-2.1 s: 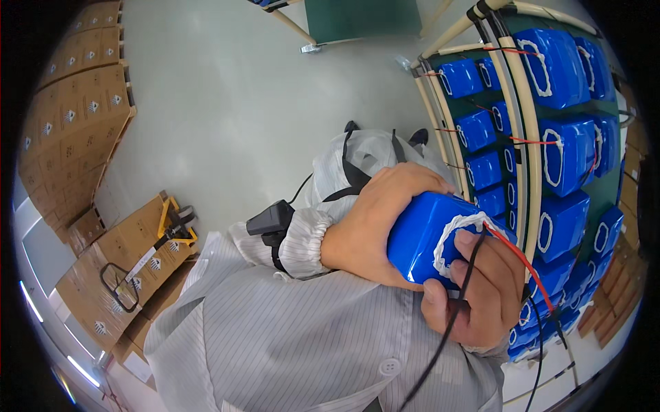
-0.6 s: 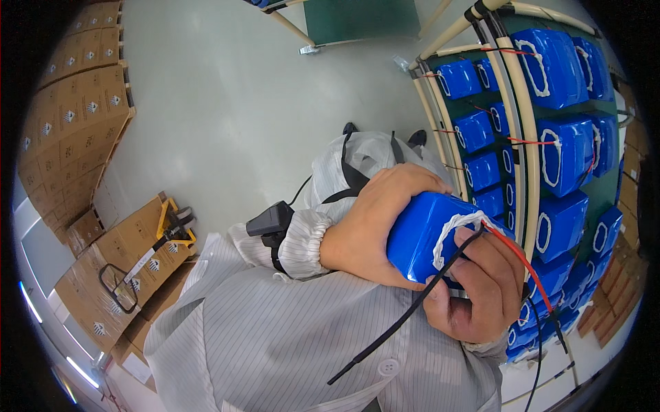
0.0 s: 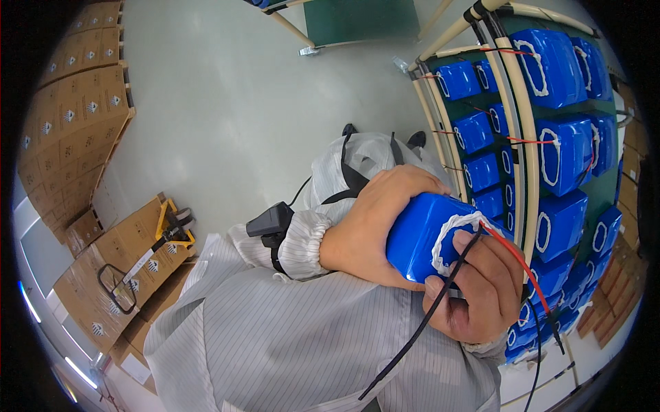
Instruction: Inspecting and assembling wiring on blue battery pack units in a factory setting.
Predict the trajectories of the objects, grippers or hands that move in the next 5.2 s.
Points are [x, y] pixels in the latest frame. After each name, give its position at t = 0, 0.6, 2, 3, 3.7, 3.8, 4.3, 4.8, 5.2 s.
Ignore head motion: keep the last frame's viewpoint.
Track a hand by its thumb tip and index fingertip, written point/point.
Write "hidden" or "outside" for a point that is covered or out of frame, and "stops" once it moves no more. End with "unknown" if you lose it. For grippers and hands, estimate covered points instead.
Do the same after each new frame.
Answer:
blue battery pack with red and black wires: [441, 239] [444, 239] [437, 258] [430, 260] [429, 248] stops
left hand: [422, 286]/[441, 187] [418, 288]/[438, 185] [407, 301]/[435, 209] [408, 304]/[437, 213] [409, 296]/[435, 204] stops
right hand: [433, 277]/[454, 262] [566, 272]/[567, 279] [493, 199]/[504, 168] [517, 228]/[524, 222] [415, 298]/[443, 310] stops

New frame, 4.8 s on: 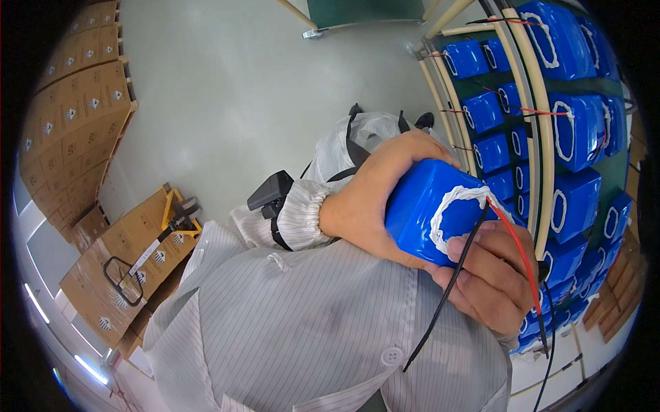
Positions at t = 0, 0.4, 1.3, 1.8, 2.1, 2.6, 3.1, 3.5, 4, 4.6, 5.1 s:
blue battery pack with red and black wires: [444, 212] [444, 212] [446, 208] [447, 205] [447, 205] [444, 208] [404, 201] [365, 196] [373, 203] [405, 220] [425, 234]
left hand: [422, 269]/[450, 159] [421, 270]/[450, 159] [422, 269]/[452, 156] [424, 267]/[452, 152] [424, 268]/[453, 153] [420, 271]/[449, 158] [392, 266]/[400, 150] [360, 259]/[350, 146] [357, 258]/[364, 150] [367, 265]/[394, 166] [383, 278]/[423, 177]
right hand: [428, 278]/[466, 282] [428, 278]/[463, 281] [429, 278]/[472, 280] [429, 275]/[472, 273] [432, 277]/[473, 273] [427, 276]/[463, 276] [396, 271]/[427, 273] [394, 244]/[417, 245] [432, 156]/[428, 126] [478, 179]/[470, 152] [483, 208]/[495, 189]

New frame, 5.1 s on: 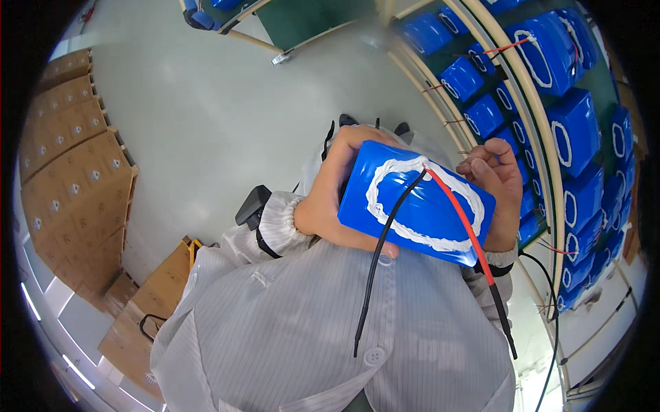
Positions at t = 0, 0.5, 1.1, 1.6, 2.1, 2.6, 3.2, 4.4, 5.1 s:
blue battery pack with red and black wires: [417, 203] [415, 198] [412, 197] [410, 196] [414, 199] [395, 206] [347, 214] [377, 211] [388, 212]
right hand: [476, 163]/[483, 141] [470, 144]/[491, 123] [483, 126]/[487, 99] [471, 139]/[475, 113] [495, 241]/[464, 138] [395, 257]/[463, 150] [379, 252]/[427, 194] [441, 242]/[443, 146] [465, 267]/[472, 150]

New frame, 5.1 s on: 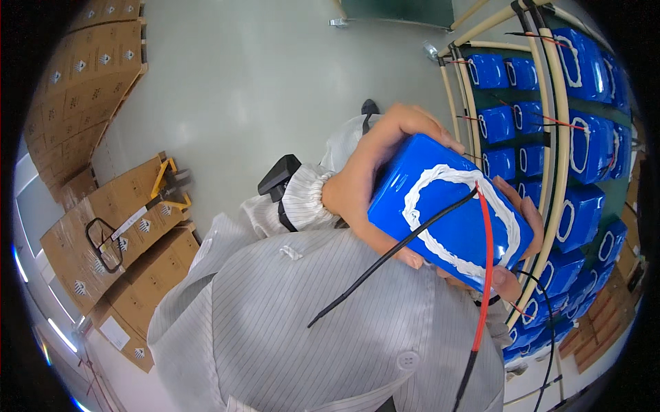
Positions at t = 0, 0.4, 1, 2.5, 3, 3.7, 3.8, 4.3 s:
blue battery pack with red and black wires: [451, 210] [452, 215] [455, 219] [463, 202] [469, 202] [463, 214] [462, 213] [481, 210]
left hand: [409, 269]/[447, 138] [406, 266]/[456, 142] [413, 270]/[466, 157] [431, 258]/[478, 138] [438, 235]/[475, 137] [430, 204]/[475, 148] [427, 183]/[474, 150] [451, 161]/[490, 143]
right hand: [490, 284]/[527, 192] [474, 281]/[526, 206] [477, 249]/[522, 231] [486, 207]/[497, 176] [477, 209]/[487, 179] [468, 209]/[487, 178] [468, 206]/[481, 177] [488, 201]/[493, 174]

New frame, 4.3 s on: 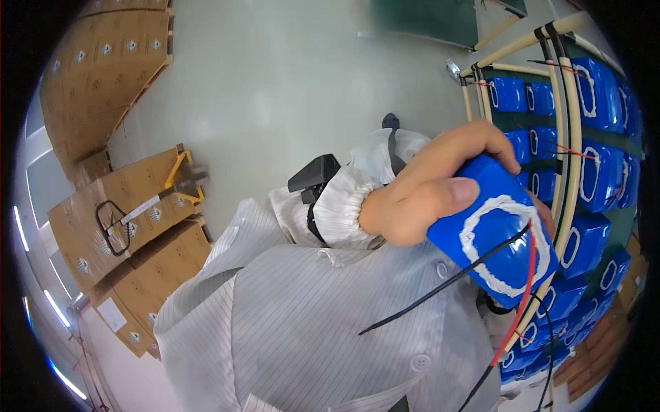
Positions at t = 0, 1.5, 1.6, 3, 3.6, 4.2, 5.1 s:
blue battery pack with red and black wires: [492, 231] [505, 228] [513, 230] [483, 223] [495, 202] [477, 201] [476, 201]
left hand: [473, 183]/[507, 171] [474, 163]/[507, 163] [500, 173]/[504, 175] [442, 214]/[492, 143] [494, 194]/[510, 108] [464, 109]/[470, 111] [481, 152]/[490, 140]
right hand: [499, 223]/[506, 198] [525, 219]/[523, 188] [529, 219]/[524, 187] [484, 232]/[526, 190] [488, 253]/[518, 190] [513, 220]/[497, 189] [517, 218]/[515, 170]

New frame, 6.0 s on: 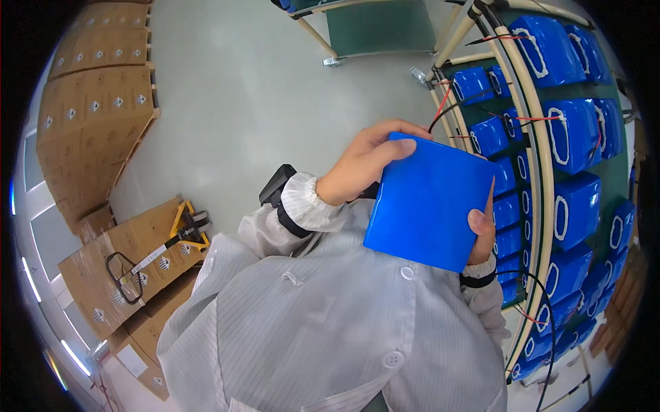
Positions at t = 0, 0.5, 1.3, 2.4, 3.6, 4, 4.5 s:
blue battery pack with red and black wires: [430, 202] [434, 195] [442, 245] [424, 248] [436, 246] [438, 241] [444, 233]
left hand: [414, 159]/[427, 137] [360, 149]/[373, 100] [394, 275]/[434, 200] [391, 279]/[426, 198] [401, 276]/[428, 205] [404, 271]/[426, 201] [405, 266]/[432, 193]
right hand: [472, 209]/[471, 159] [478, 201]/[472, 166] [458, 204]/[455, 181] [457, 344]/[492, 280] [469, 228]/[463, 207] [463, 221]/[463, 205] [480, 196]/[476, 188]

